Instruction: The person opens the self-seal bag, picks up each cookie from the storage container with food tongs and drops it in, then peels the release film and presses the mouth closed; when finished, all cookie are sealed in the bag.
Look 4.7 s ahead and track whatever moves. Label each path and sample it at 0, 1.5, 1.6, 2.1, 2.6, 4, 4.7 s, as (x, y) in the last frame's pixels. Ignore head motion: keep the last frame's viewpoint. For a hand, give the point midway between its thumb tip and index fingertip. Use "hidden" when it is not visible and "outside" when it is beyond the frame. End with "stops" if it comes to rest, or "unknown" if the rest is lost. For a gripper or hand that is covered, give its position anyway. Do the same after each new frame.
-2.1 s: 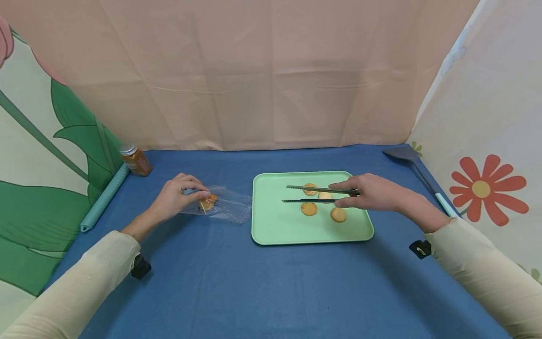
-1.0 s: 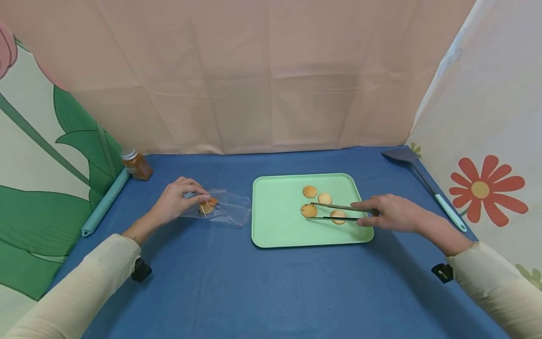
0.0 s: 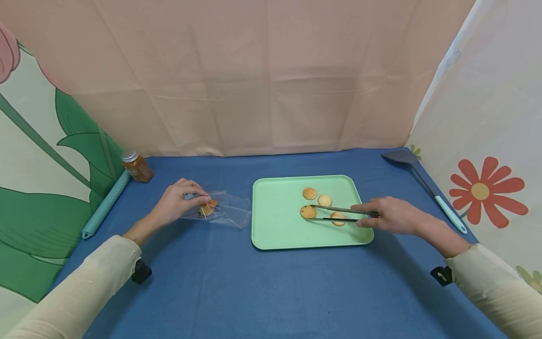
black food tongs: (343, 215) (285, 209) (281, 208) (265, 202) (252, 197) (237, 195) (265, 200)
round golden cookie: (308, 213) (251, 212) (248, 210) (233, 204) (222, 199) (208, 201) (209, 203)
right hand: (350, 219) (292, 210) (288, 209) (271, 204) (258, 198) (242, 196) (272, 201)

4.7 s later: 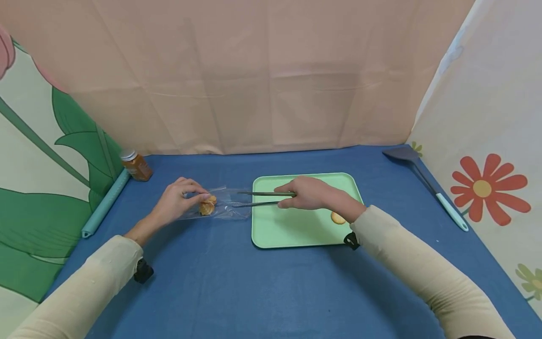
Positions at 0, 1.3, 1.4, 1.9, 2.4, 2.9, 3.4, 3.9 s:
black food tongs: (265, 199) (341, 194) (342, 194) (345, 194) (343, 194) (342, 194) (341, 193) (334, 193)
right hand: (272, 200) (347, 199) (349, 199) (351, 199) (349, 199) (347, 198) (346, 197) (340, 196)

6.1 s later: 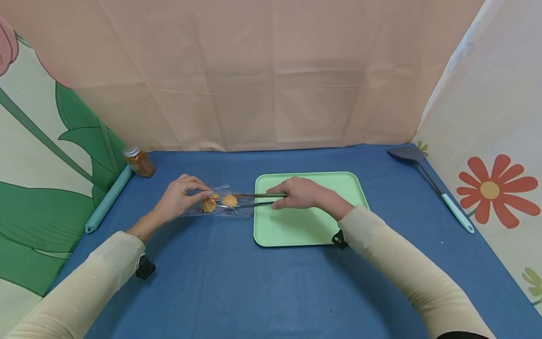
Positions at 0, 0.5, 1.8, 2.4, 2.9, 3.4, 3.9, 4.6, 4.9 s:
black food tongs: (259, 200) (245, 197) (275, 196) (334, 195) (358, 200) (364, 202) (364, 203) (362, 203) (359, 200)
round golden cookie: (229, 202) (217, 198) (213, 198) hidden hidden hidden hidden hidden hidden
right hand: (266, 201) (251, 199) (282, 199) (341, 200) (365, 206) (371, 208) (372, 209) (369, 208) (367, 205)

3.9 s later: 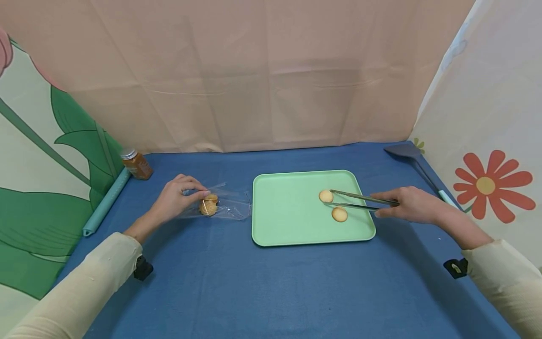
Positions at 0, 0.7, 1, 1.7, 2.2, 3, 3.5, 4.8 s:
black food tongs: (361, 202) (359, 201) (356, 198) (316, 197) (283, 201) (259, 202) (255, 200) (232, 196)
pale round cookie: (326, 196) (324, 195) (320, 193) (278, 195) (249, 203) (227, 204) (227, 202) (208, 199)
right hand: (369, 207) (367, 206) (364, 203) (324, 201) (293, 203) (268, 204) (266, 201) (239, 198)

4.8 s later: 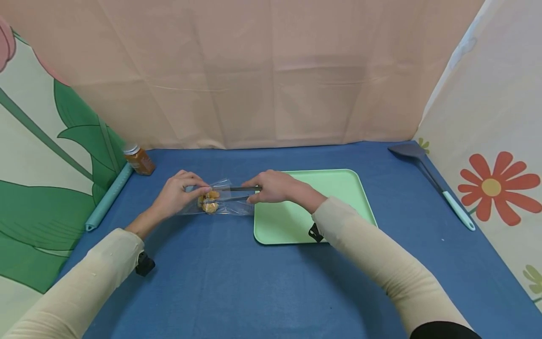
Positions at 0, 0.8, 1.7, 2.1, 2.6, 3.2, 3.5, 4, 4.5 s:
black food tongs: (235, 194) (302, 196) (378, 213) (384, 220) (383, 221) (381, 218) (370, 213) (323, 203) (288, 199)
round brown-edged cookie: (341, 215) (341, 215) (341, 215) (341, 215) (342, 213) (341, 211) (329, 206) (285, 201) (253, 201)
right hand: (241, 195) (311, 200) (384, 218) (391, 225) (388, 227) (389, 225) (378, 219) (332, 208) (297, 202)

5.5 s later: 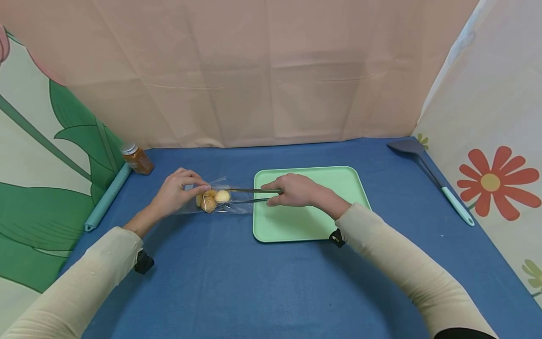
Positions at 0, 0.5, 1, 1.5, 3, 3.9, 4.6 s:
black food tongs: (252, 195) (242, 193) (237, 192) (238, 192) (397, 187) (393, 199) (393, 202)
round brown-edged cookie: (222, 197) (212, 193) stops
right hand: (261, 197) (249, 195) (244, 193) (246, 194) (399, 194) (392, 208) (276, 193)

